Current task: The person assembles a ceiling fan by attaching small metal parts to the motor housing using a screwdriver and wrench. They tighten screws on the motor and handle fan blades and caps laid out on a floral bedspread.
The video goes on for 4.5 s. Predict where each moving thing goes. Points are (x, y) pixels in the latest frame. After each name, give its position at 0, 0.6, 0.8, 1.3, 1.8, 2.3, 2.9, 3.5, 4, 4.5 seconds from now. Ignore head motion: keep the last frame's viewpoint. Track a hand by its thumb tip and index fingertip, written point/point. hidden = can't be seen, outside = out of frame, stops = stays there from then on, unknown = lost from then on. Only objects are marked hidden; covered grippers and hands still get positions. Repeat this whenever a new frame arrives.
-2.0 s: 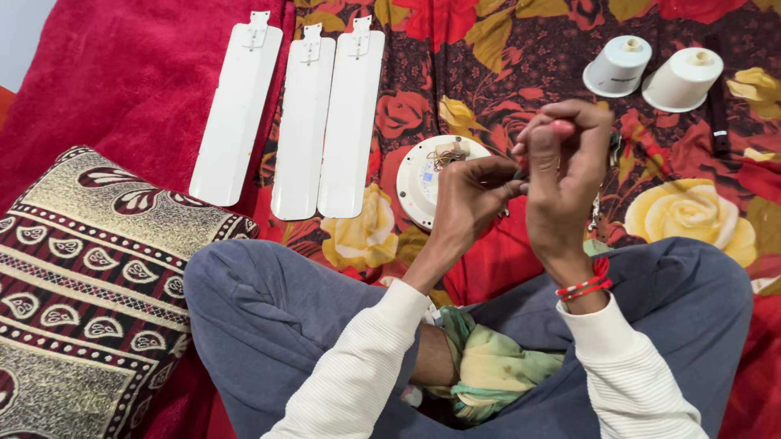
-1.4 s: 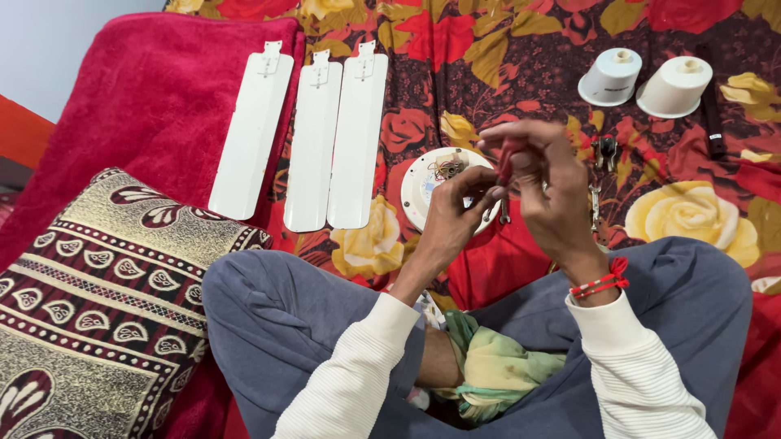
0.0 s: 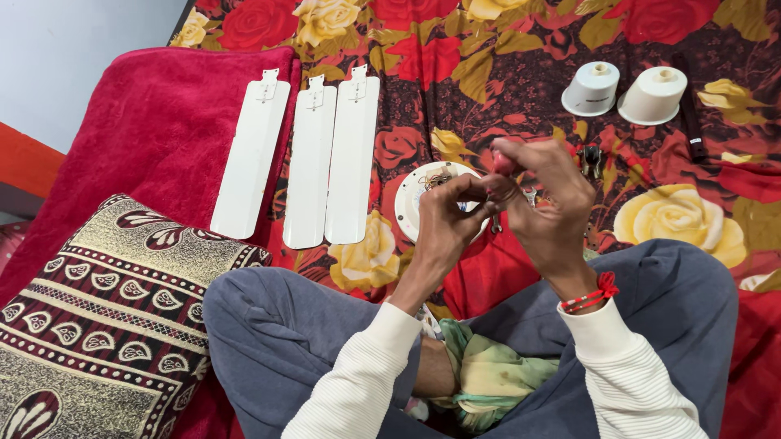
right hand: (485, 171)/(498, 138) (497, 168)/(503, 137) (486, 181)/(499, 142) (485, 180)/(498, 149) (496, 170)/(503, 143) (491, 170)/(501, 140) (504, 172)/(503, 140) (493, 167)/(500, 133) (502, 172)/(506, 141) (499, 169)/(512, 132)

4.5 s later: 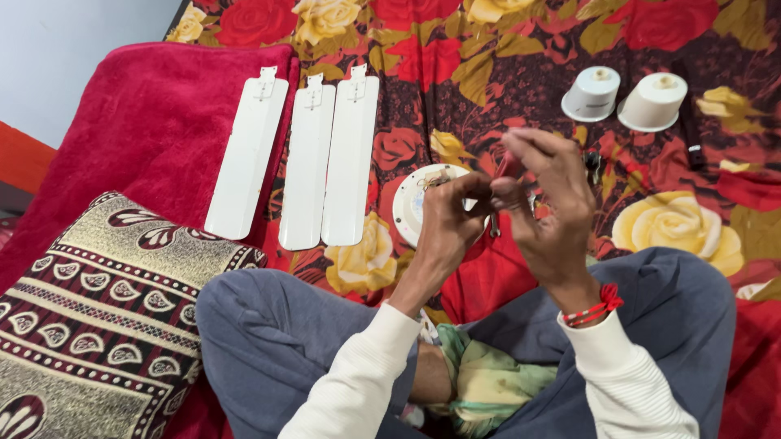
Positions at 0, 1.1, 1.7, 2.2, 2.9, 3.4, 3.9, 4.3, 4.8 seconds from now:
red-handled screwdriver: (508, 174) (511, 185) (510, 182) (504, 183) (455, 220) (417, 248) (416, 252) (423, 255) (426, 257)
small metal screw: hidden hidden hidden hidden hidden (484, 235) (490, 216) (523, 184) (526, 191)
left hand: (486, 209)/(498, 191) (495, 212)/(499, 195) (489, 219)/(503, 194) (495, 211)/(501, 192) (461, 222)/(472, 208) (423, 244)/(435, 233) (423, 247)/(432, 239) (429, 250)/(436, 241) (431, 259)/(438, 240)
right hand: (499, 177)/(513, 141) (489, 185)/(508, 144) (500, 182)/(510, 145) (495, 185)/(505, 149) (506, 194)/(502, 184) (485, 235)/(488, 227) (493, 219)/(494, 205) (528, 187)/(526, 176) (532, 194)/(530, 186)

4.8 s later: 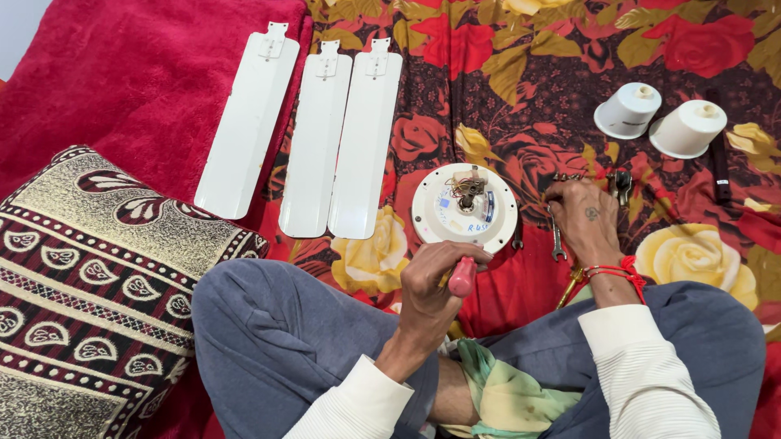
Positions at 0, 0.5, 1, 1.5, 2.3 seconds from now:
red-handled screwdriver: (464, 271) (471, 275) (448, 238) (557, 215) (539, 231)
left hand: (467, 273)/(482, 254) (475, 275)/(480, 261) (470, 250)/(461, 238) (430, 192)/(413, 175) (420, 210)/(408, 203)
right hand: (552, 204)/(550, 194) (562, 189)/(563, 174) (458, 288)/(456, 238) (546, 230)/(540, 231) (514, 250)/(526, 239)

